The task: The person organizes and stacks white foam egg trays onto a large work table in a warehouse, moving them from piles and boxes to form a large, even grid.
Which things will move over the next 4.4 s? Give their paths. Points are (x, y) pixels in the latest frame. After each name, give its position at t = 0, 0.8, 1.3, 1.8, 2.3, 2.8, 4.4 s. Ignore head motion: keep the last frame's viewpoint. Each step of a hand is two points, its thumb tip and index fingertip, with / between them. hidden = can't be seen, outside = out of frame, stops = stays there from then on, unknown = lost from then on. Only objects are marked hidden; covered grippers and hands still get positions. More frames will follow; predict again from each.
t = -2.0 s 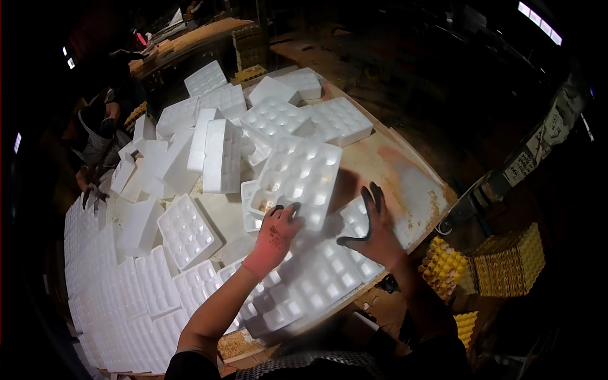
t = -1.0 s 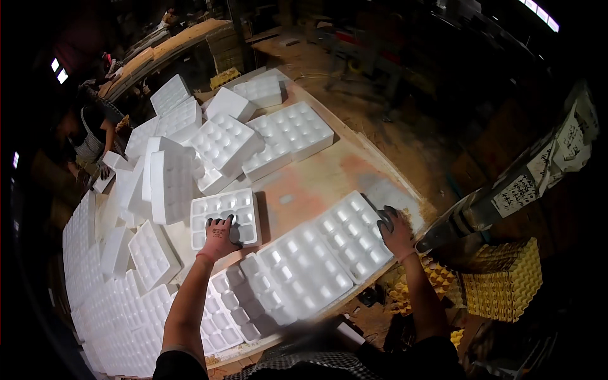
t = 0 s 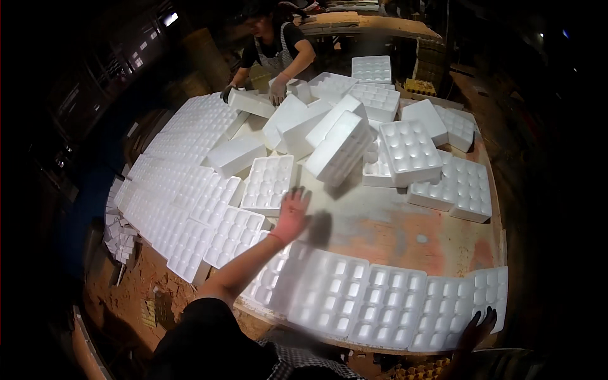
white foam egg tray: (342, 150) (350, 138) (294, 198) (305, 201) (300, 203) stops
white foam egg tray: (333, 121) (333, 121) (333, 121) (357, 144) (355, 204) (348, 214) hidden
white foam egg tray: (409, 150) (409, 150) (409, 150) (409, 150) (410, 150) (423, 221) hidden
left hand: (311, 216)/(310, 192) (264, 219)/(269, 206) (299, 232)/(306, 207) (293, 233)/(299, 218) (345, 251)/(356, 235) (337, 256)/(347, 233) (295, 353)/(299, 354)
right hand: (481, 315)/(491, 311) (326, 159)/(354, 160) (320, 177)/(339, 157) (363, 167)/(384, 161) (403, 176)/(410, 158) (406, 265)/(403, 251) (325, 376)/outside

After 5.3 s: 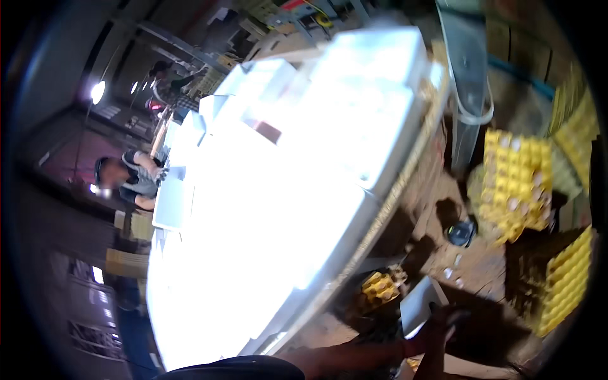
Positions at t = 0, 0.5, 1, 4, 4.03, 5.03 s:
white foam egg tray: hidden (85, 190) (85, 190) (85, 190) (85, 190) (249, 90)
white foam egg tray: (423, 306) (193, 71) (258, 91) (113, 321) (110, 309) (294, 49)
left hand: (455, 329)/(464, 311) (253, 345)/(238, 319) (227, 350)/(215, 331) (151, 348)/(159, 338) (148, 335)/(157, 325) (310, 119)/(295, 104)
right hand: (434, 316)/(450, 307) (400, 250)/(425, 136) (286, 117)/(272, 105) (169, 365)/(149, 331) (166, 353)/(148, 319) (316, 68)/(330, 46)

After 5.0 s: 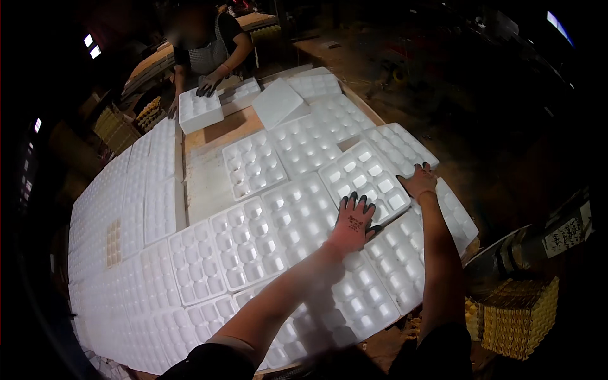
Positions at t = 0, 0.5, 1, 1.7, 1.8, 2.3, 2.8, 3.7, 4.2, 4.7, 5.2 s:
white foam egg tray: (364, 182) (358, 186) (332, 198) hidden hidden hidden hidden hidden hidden hidden hidden
white foam egg tray: (401, 150) (398, 162) (374, 169) hidden hidden hidden hidden hidden hidden hidden hidden
left hand: (376, 229)/(373, 205) (367, 222)/(364, 207) (257, 319)/(255, 299) outside outside outside outside outside unknown
right hand: (399, 178)/(419, 166) (399, 184)/(412, 168) (336, 245)/(334, 229) (107, 370)/(100, 366) (107, 378)/(101, 375) (95, 374)/(92, 370) unknown

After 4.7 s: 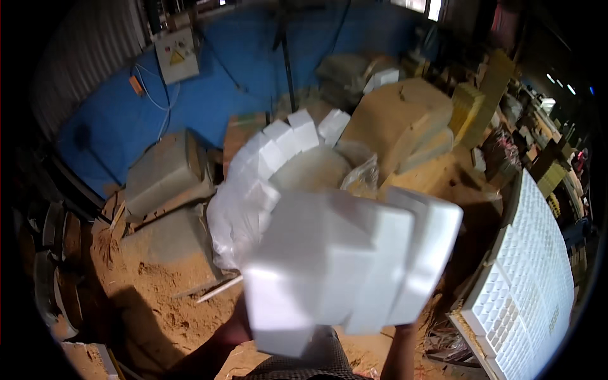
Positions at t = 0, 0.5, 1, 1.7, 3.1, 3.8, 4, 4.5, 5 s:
bunch of white foam egg trays: (342, 266) (530, 353) hidden hidden hidden hidden hidden hidden hidden
bunch of white foam egg trays: (307, 284) (307, 284) (307, 284) (307, 284) (307, 284) (303, 291) (297, 302) (320, 279) (324, 285)
left hand: (283, 306)/(275, 275) (484, 353)/(498, 328) unknown
right hand: (413, 294)/(407, 274) outside/(504, 365) unknown

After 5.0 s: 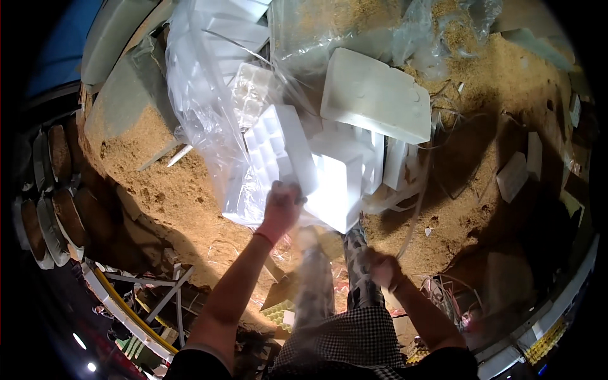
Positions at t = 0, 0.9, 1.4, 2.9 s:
bunch of white foam egg trays: (313, 166) (312, 172) (350, 189) hidden
left hand: (302, 199)/(299, 191) (294, 202)/(291, 202) (211, 331)/(183, 317) unknown
right hand: (370, 264)/(371, 249) (364, 163)/(391, 152) (416, 283)/(455, 267) outside

